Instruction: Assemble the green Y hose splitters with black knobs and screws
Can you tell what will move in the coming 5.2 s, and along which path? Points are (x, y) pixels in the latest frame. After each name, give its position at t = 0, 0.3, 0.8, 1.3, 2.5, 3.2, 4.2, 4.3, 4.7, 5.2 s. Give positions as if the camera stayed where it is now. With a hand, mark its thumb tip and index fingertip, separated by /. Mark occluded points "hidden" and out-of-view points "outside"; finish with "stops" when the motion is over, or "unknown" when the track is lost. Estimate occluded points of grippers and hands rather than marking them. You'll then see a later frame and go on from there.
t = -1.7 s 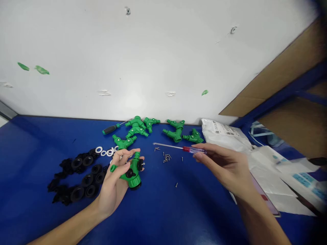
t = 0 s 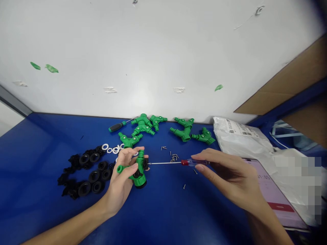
green Y hose splitter with black knobs: (137, 173) (138, 173) (139, 173) (138, 172) (138, 173) (138, 173) (138, 175) (137, 175) (139, 180) (138, 175)
screwdriver with red and clear handle: (183, 163) (183, 162) (182, 165) (181, 167) (181, 168) (181, 168) (189, 163) (201, 154) (203, 148) (187, 172)
left hand: (139, 160)/(137, 156) (138, 160)/(137, 157) (140, 162)/(139, 158) (140, 161)/(139, 158) (142, 165)/(141, 161) (143, 165)/(141, 161) (142, 162)/(139, 157) (142, 159)/(140, 155) (140, 154)/(147, 162) (142, 157)/(142, 160)
right hand: (195, 164)/(191, 160) (194, 164)/(190, 159) (193, 164)/(187, 161) (189, 167)/(184, 165) (185, 167)/(179, 160) (182, 165)/(182, 168) (189, 158)/(188, 165) (199, 150)/(199, 155) (200, 146)/(200, 148) (187, 172)/(186, 172)

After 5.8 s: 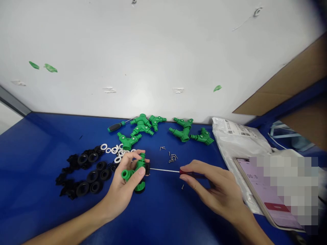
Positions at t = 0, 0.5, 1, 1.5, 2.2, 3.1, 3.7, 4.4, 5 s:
green Y hose splitter with black knobs: (137, 174) (136, 171) (137, 176) (136, 181) (145, 184) (141, 176) (149, 192) (154, 211) (153, 200)
screwdriver with red and clear handle: (181, 171) (184, 170) (215, 148) (202, 150) (195, 149) (194, 152) stops
left hand: (144, 164)/(143, 162) (143, 163)/(141, 160) (139, 155)/(139, 158) (134, 153)/(142, 168) (155, 179)/(149, 166) (145, 162)/(144, 167) (164, 196)/(152, 186) (173, 238)/(162, 208) (170, 211)/(158, 199)
right hand: (182, 173)/(180, 172) (181, 172)/(179, 170) (202, 146)/(199, 146) (200, 152)/(196, 152) (198, 149)/(195, 148) (189, 155)/(185, 154) (183, 157)/(180, 159) (128, 164)/(127, 168) (154, 173)/(151, 176)

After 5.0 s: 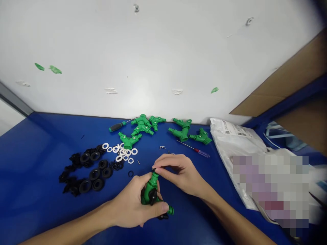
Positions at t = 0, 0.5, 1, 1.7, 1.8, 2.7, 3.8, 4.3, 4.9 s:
green Y hose splitter with black knobs: (153, 196) (152, 197) (154, 205) (154, 207) (154, 206) (154, 216) (153, 221) (151, 220) (146, 180)
black rubber O-ring: (155, 170) (155, 175) (156, 181) (155, 183) (156, 181) (157, 188) (157, 190) (158, 188) hidden
left hand: (170, 206)/(158, 195) (168, 207)/(160, 200) (171, 214)/(161, 206) (171, 218)/(162, 211) (170, 222)/(163, 208) (172, 241)/(168, 232) outside/(162, 225) (164, 241)/(159, 225) (158, 178)/(149, 176)
right hand: (155, 170)/(151, 173) (157, 176)/(154, 180) (159, 184)/(153, 184) (160, 187)/(152, 186) (161, 186)/(154, 184) (161, 199)/(165, 195) (163, 199)/(154, 186) (165, 201)/(155, 183) (165, 160)/(154, 162)

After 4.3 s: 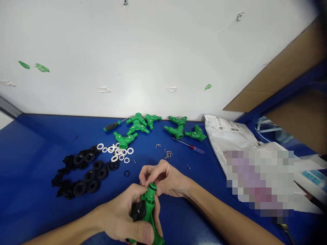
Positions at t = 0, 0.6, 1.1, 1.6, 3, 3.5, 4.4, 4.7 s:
green Y hose splitter with black knobs: (146, 219) (141, 180) (151, 203) (150, 206) (138, 173) (137, 174) (141, 177) (141, 177)
black rubber O-ring: (127, 174) (127, 174) (127, 174) hidden (158, 160) (160, 162) (164, 174) (164, 173)
left hand: (157, 240)/(155, 223) (153, 177)/(144, 175) (162, 229)/(150, 195) (161, 234)/(151, 198) (143, 176)/(138, 169) (149, 176)/(138, 169) (150, 189)/(141, 172) (151, 188)/(141, 171)
right hand: (159, 199)/(150, 182) (159, 158)/(149, 161) (142, 164)/(141, 164) (123, 173)/(122, 173) (158, 159)/(158, 158) (162, 162)/(156, 160) (166, 178)/(166, 176) (165, 177)/(164, 177)

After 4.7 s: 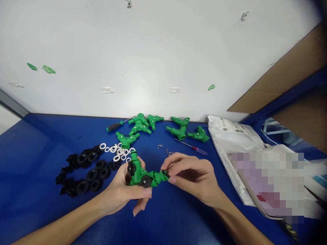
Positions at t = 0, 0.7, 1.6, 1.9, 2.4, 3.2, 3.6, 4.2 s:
green Y hose splitter with black knobs: (143, 177) (141, 177) (140, 176) (140, 175) (142, 177) (150, 170) (150, 167) (73, 124)
left hand: (153, 188)/(143, 171) (154, 183)/(139, 171) (155, 181)/(140, 171) (156, 181)/(140, 171) (156, 181)/(140, 172) (150, 167)/(152, 161) (156, 171)/(144, 156) (80, 121)/(73, 120)
right hand: (167, 178)/(166, 178) (163, 180)/(166, 176) (162, 176)/(154, 168) (163, 177)/(157, 170) (163, 176)/(157, 169) (167, 163)/(162, 156) (168, 159)/(163, 148) (167, 153)/(161, 151)

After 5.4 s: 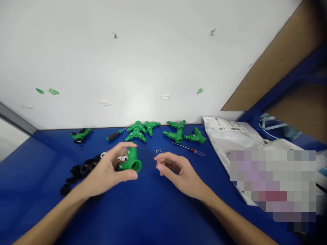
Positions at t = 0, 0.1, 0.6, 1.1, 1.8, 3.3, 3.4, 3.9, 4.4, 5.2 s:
green Y hose splitter without knobs: (131, 161) (145, 172) (149, 202) (143, 187) (141, 192) (144, 199) (145, 200) (146, 204) (142, 194) (142, 193)
white washer: (131, 158) (131, 158) (131, 158) (143, 157) (141, 184) (144, 197) (144, 198) (148, 202) (144, 192) (144, 190)
black threaded adapter ring: (104, 181) (104, 181) (104, 181) (104, 181) (104, 181) (104, 181) (104, 181) (103, 181) (146, 175) (166, 162)
left hand: (140, 171)/(138, 147) (149, 174)/(149, 157) (159, 219)/(165, 190) (152, 192)/(153, 176) (151, 193)/(149, 197) (147, 204)/(157, 194) (148, 206)/(157, 197) (149, 211)/(158, 197) (153, 199)/(154, 196) (153, 198)/(153, 194)
right hand: (157, 166)/(153, 162) (154, 178)/(148, 159) (143, 161)/(140, 161) (141, 159)/(145, 159) (146, 186)/(144, 186) (147, 197)/(138, 189) (146, 200)/(136, 187) (106, 187)/(97, 184) (145, 159)/(139, 152) (161, 166)/(154, 160)

